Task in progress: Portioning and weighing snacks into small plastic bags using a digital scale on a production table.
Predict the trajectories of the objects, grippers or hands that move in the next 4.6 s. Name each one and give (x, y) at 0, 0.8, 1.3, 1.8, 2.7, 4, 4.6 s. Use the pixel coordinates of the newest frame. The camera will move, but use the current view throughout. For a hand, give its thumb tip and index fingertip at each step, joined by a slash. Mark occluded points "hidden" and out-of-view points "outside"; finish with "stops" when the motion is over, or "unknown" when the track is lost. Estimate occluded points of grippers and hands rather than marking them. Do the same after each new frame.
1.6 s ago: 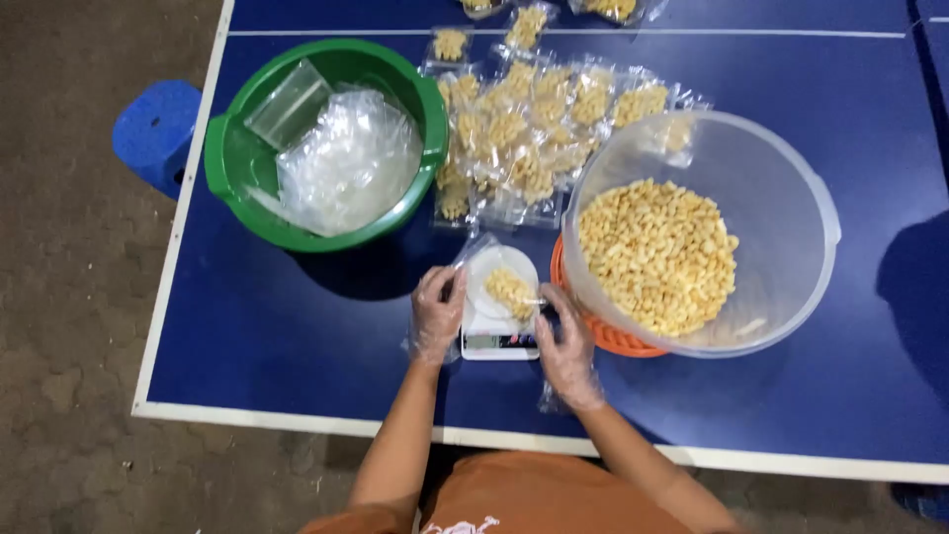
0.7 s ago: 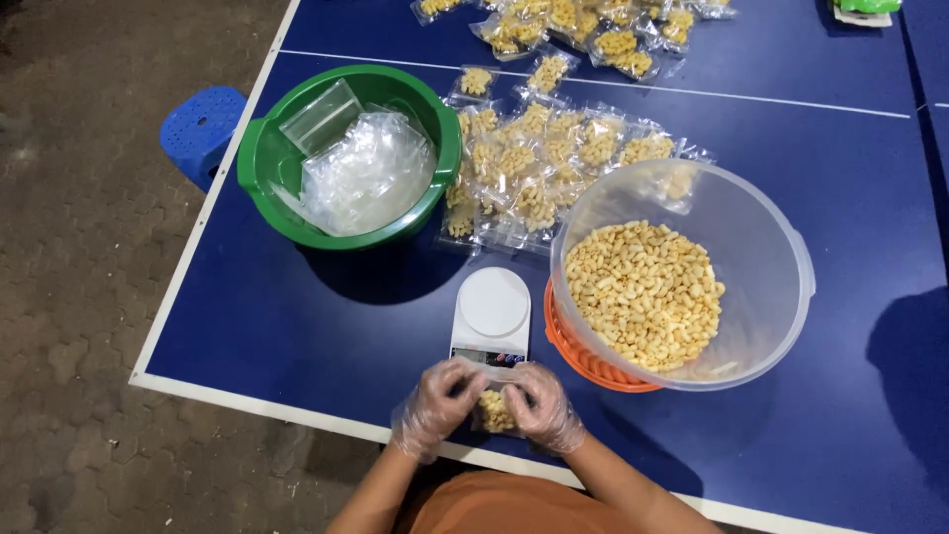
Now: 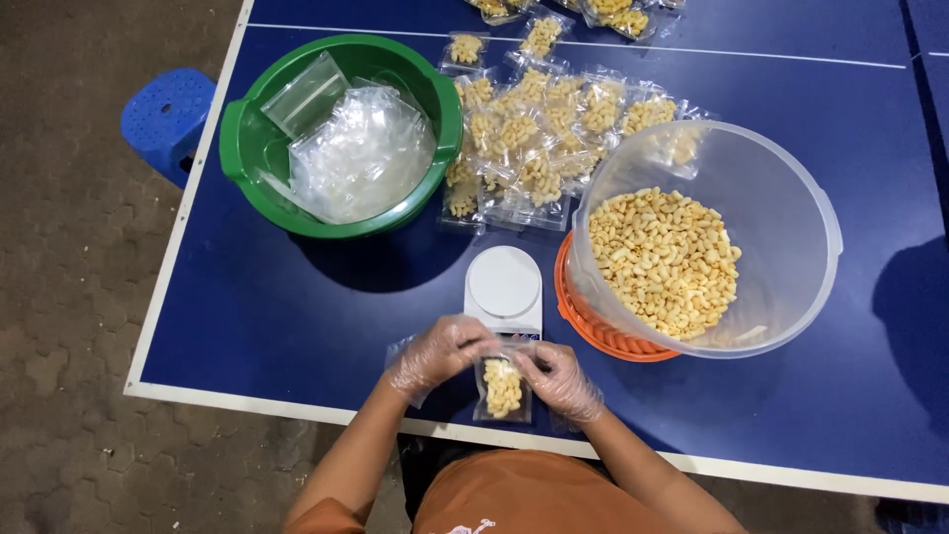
small clear bag of snacks: (503, 386) (509, 128) (519, 129) stops
small clear plastic bag: hidden hidden hidden (344, 156) (455, 214) (453, 335) (416, 271)
left hand: (497, 346)/(496, 346) (509, 161)/(511, 165) (484, 185)/(501, 181) (404, 168)/(333, 128) (508, 232)/(455, 178) (465, 310)/(479, 343) (425, 263)/(442, 270)
right hand: (511, 351)/(510, 356) (523, 343)/(521, 365) (521, 341)/(521, 362) (521, 343)/(518, 361) (519, 350)/(517, 351) (495, 404)/(480, 368) (657, 340)/(666, 333)

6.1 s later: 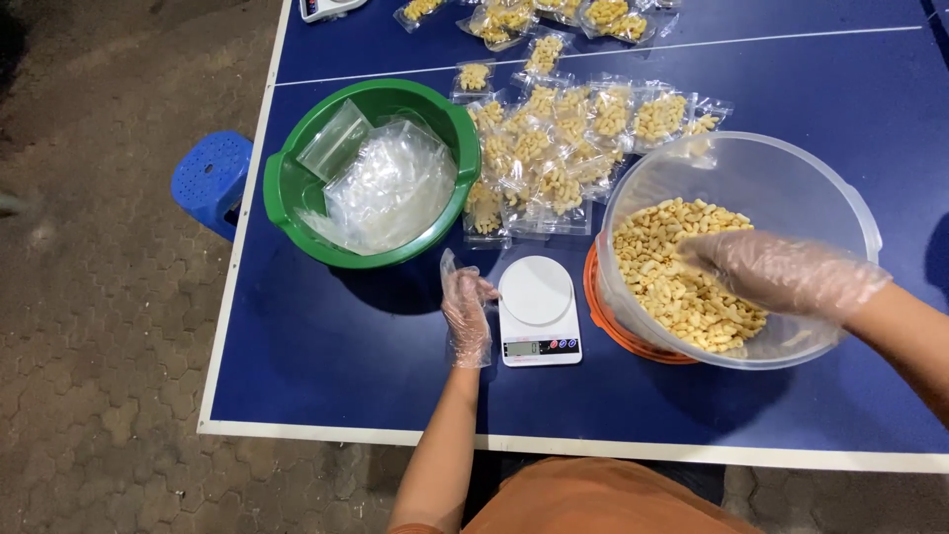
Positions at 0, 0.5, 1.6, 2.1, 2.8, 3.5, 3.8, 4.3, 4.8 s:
small clear plastic bag: (457, 282) (434, 299) (419, 322) (424, 316) (413, 319) (434, 300) (434, 298) (427, 296) (456, 327)
left hand: (464, 275)/(451, 253) (414, 293)/(450, 282) (397, 309)/(431, 297) (406, 305)/(434, 298) (394, 307)/(415, 307) (401, 298)/(435, 282) (405, 296)/(442, 278) (411, 289)/(428, 292) (446, 321)/(476, 316)
right hand: (682, 258)/(682, 245) (501, 365)/(492, 386) (456, 338)/(451, 342) (447, 328)/(436, 322) (471, 396)/(453, 335) (711, 335)/(700, 342) (706, 308)/(718, 302) (704, 269)/(691, 246) (509, 380)/(524, 403)

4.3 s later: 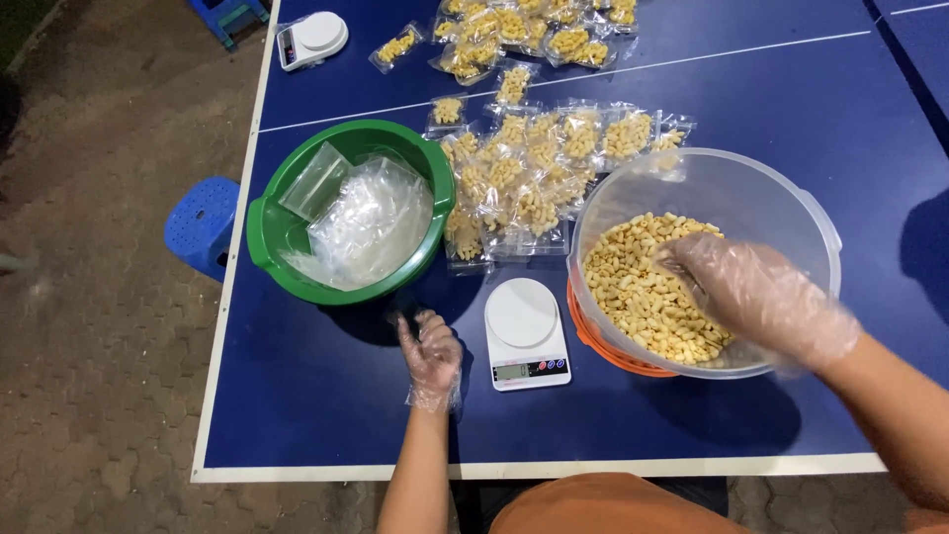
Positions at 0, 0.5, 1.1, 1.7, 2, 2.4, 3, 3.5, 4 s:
small clear plastic bag: (417, 325) (446, 355) (447, 377) (458, 388) (462, 392) (453, 390) (428, 348) (432, 329) (435, 332)
left hand: (401, 319)/(417, 322) (436, 349)/(465, 342) (448, 366)/(467, 355) (457, 375)/(482, 368) (460, 377)/(483, 373) (448, 373)/(469, 368) (410, 340)/(435, 341) (404, 329)/(438, 311) (407, 331)/(438, 315)
right hand: (678, 280)/(664, 258) (497, 405)/(515, 427) (501, 400)/(499, 410) (513, 406)/(492, 394) (506, 405)/(499, 405) (485, 393)/(473, 385) (625, 344)/(604, 319) (661, 320)/(662, 338) (664, 325)/(670, 317)

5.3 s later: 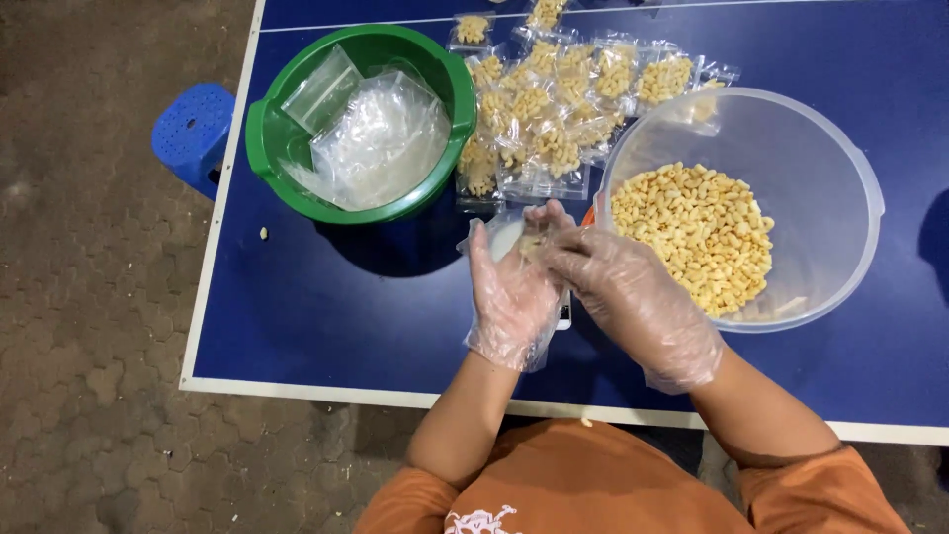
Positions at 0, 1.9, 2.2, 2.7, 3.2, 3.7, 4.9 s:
small clear plastic bag: (512, 240) (439, 305) (453, 326) (455, 348) (484, 357) (506, 354) (490, 325)
left hand: (480, 221)/(528, 212) (383, 309)/(427, 284) (332, 266)/(306, 259) (294, 226)/(279, 217) (366, 315)/(374, 292) (488, 326)/(485, 321) (517, 358)/(475, 269)
right hand: (545, 270)/(528, 259) (473, 333)/(441, 303) (468, 346)/(456, 338) (474, 366)/(457, 352) (477, 379)/(493, 363) (498, 363)/(502, 341) (478, 349)/(478, 293)

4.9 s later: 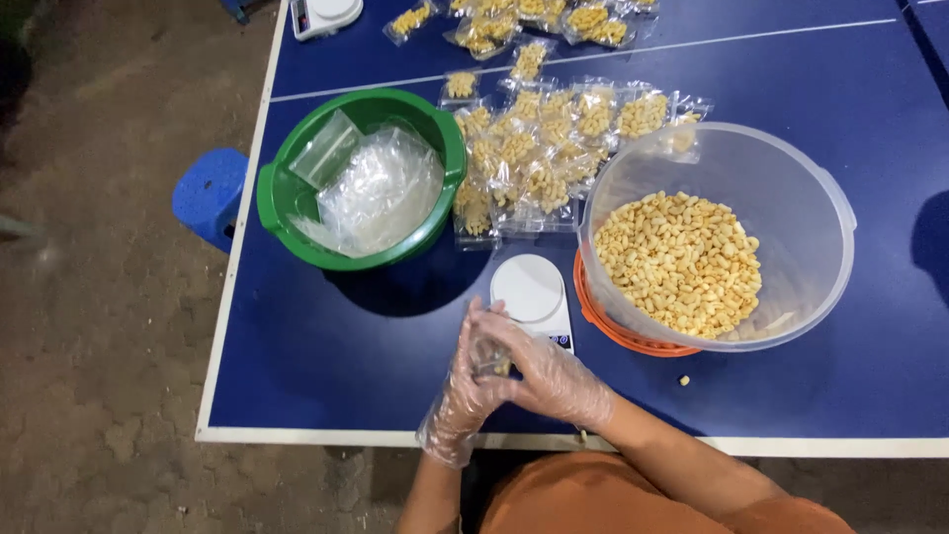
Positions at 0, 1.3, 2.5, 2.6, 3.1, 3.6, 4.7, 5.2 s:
small clear plastic bag: (491, 356) (474, 372) (503, 343) (510, 346) (569, 399) (536, 383) (447, 333) (454, 315)
left hand: (519, 387)/(475, 302) (512, 368)/(482, 338) (523, 342)/(508, 301) (539, 350)/(526, 308) (593, 420)/(599, 344) (558, 419)/(544, 325) (469, 327)/(429, 290) (470, 304)/(457, 299)
right hand: (480, 380)/(477, 326) (608, 464)/(582, 458) (691, 417)/(648, 391) (692, 412)/(649, 392) (606, 419)/(586, 413) (548, 404)/(514, 406) (672, 282)/(681, 296) (659, 263)/(674, 278)

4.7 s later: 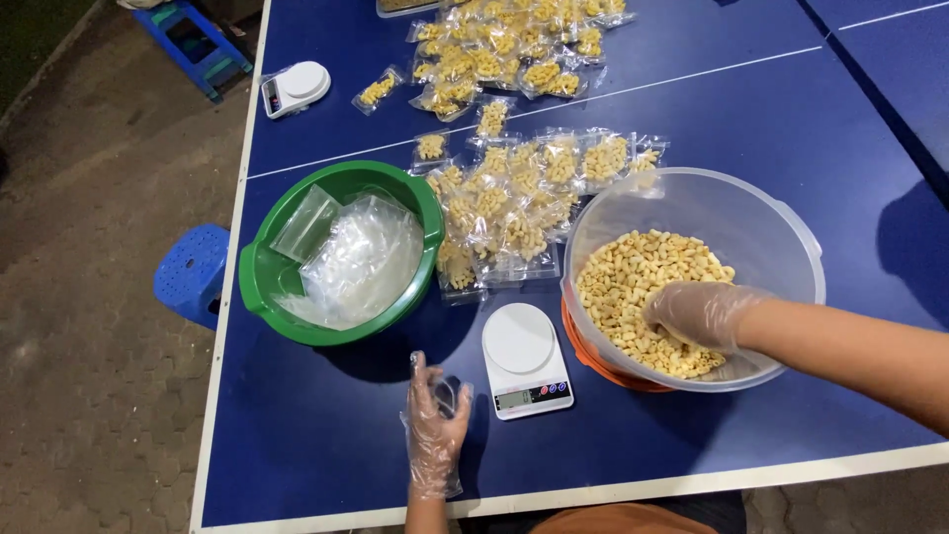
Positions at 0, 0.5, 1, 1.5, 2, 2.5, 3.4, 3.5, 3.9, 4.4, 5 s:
small clear plastic bag: (443, 398) (449, 377) (453, 373) (569, 431) (546, 405) (453, 366) (456, 345) (450, 346) (512, 375) (560, 414) (463, 372)
left hand: (465, 389)/(421, 356) (464, 364)/(450, 361) (474, 357)/(458, 351) (610, 442)/(604, 368) (584, 409)/(563, 351) (480, 355)/(439, 331) (475, 335)/(450, 311) (473, 337)/(439, 307) (549, 390)/(532, 345) (604, 436)/(586, 370) (486, 360)/(464, 346)
right hand: (659, 325)/(670, 338) (644, 305)/(661, 319) (647, 291)/(623, 282) (568, 419)/(555, 447) (562, 391)/(523, 390) (661, 344)/(625, 336) (649, 323)/(643, 326) (652, 318)/(639, 325) (583, 330)/(559, 332) (574, 404)/(563, 399) (648, 331)/(655, 327)

